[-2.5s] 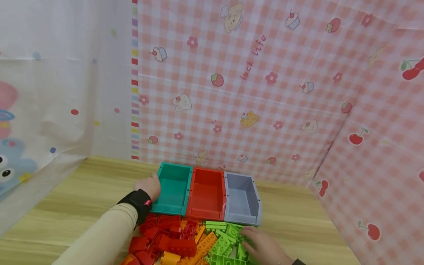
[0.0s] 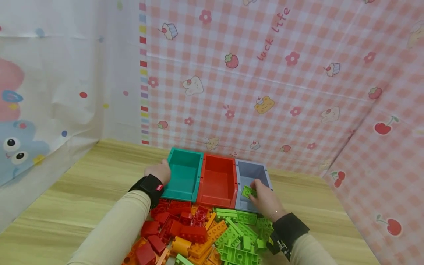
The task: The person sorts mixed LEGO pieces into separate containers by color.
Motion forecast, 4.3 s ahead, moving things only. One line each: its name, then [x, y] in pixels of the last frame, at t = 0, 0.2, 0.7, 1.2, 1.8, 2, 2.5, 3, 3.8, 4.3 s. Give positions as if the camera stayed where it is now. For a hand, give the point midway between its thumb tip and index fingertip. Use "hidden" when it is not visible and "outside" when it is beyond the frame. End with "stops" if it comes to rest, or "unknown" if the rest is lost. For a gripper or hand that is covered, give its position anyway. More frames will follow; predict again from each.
lime green flat brick: [248, 192] [244, 196] [243, 199] [245, 200] stops
lime green flat brick: [227, 211] [227, 211] [227, 211] [227, 211] [227, 211] [227, 211] [227, 211] [225, 212] [234, 207] [248, 191]
right hand: [246, 190] [242, 192] [240, 196] [237, 197] [250, 204] [248, 213] [228, 215] [231, 214] [237, 207] [251, 193]

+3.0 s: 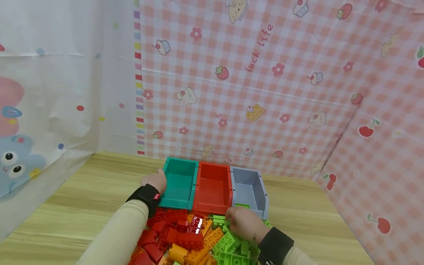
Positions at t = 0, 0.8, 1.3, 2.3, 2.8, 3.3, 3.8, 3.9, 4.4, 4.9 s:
lime green flat brick: [221, 218] [229, 212] [243, 197] [241, 201] stops
lime green flat brick: [220, 222] [220, 222] [220, 222] [220, 222] [220, 222] [220, 222] [237, 193] [245, 186] [243, 188] [242, 193]
right hand: [227, 221] [233, 213] [246, 199] [238, 197] [224, 220] [222, 220] [240, 196] [246, 191] [245, 189] [243, 193]

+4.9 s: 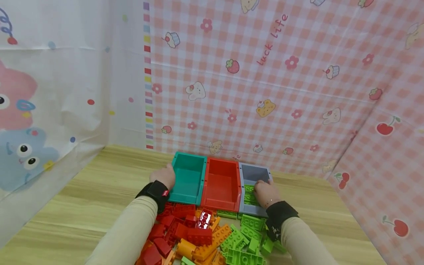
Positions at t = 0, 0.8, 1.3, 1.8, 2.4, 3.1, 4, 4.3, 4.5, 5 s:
lime green flat brick: [252, 221] [252, 221] [252, 221] [247, 220] [257, 187] [249, 176] [248, 184] stops
right hand: [252, 190] [248, 190] [250, 214] [249, 214] [258, 183] [252, 176] [246, 184] [246, 183] [250, 187] [272, 235]

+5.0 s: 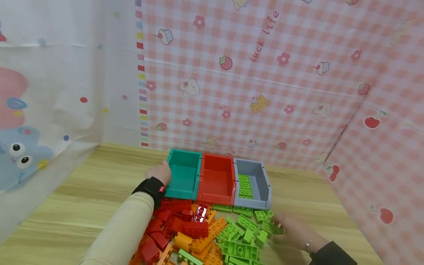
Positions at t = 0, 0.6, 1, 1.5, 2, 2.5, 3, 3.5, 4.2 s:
lime green flat brick: [276, 228] [273, 225] [263, 191] [259, 192] stops
lime green flat brick: [267, 227] [267, 227] [267, 227] [267, 227] [267, 227] [267, 227] [261, 228] [261, 192] [252, 180]
right hand: [266, 226] [264, 224] [256, 188] [252, 190] [256, 196] [260, 216] [263, 232] [265, 191] [250, 179]

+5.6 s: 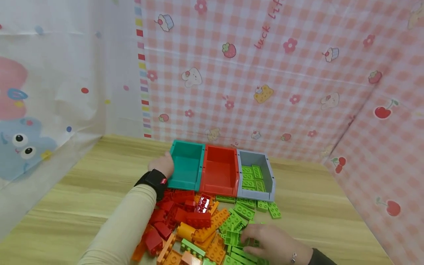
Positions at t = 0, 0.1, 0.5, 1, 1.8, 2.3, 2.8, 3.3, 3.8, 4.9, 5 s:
lime green flat brick: hidden hidden [233, 262] [237, 233] [258, 183] [260, 184] stops
lime green flat brick: [274, 211] [274, 211] [274, 211] [274, 211] [274, 211] [274, 211] [274, 209] [289, 213] [259, 181] [253, 185] [253, 185]
right hand: [238, 243] [237, 252] [225, 263] [232, 224] [255, 181] [258, 178] [269, 210] [287, 208] [259, 182] [247, 192] [245, 200]

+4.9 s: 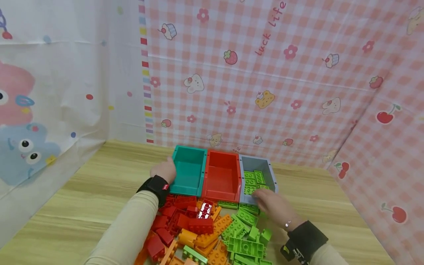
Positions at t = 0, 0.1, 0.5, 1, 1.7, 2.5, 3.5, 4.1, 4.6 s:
lime green flat brick: [246, 217] [246, 217] [245, 216] [252, 192] [249, 181] [250, 190] stops
lime green flat brick: hidden hidden hidden [249, 207] [249, 207] [249, 207] [243, 208] [254, 173] [250, 176]
right hand: [250, 198] [248, 206] [247, 218] [251, 187] [244, 175] [244, 188] [241, 206] [257, 169] [252, 171]

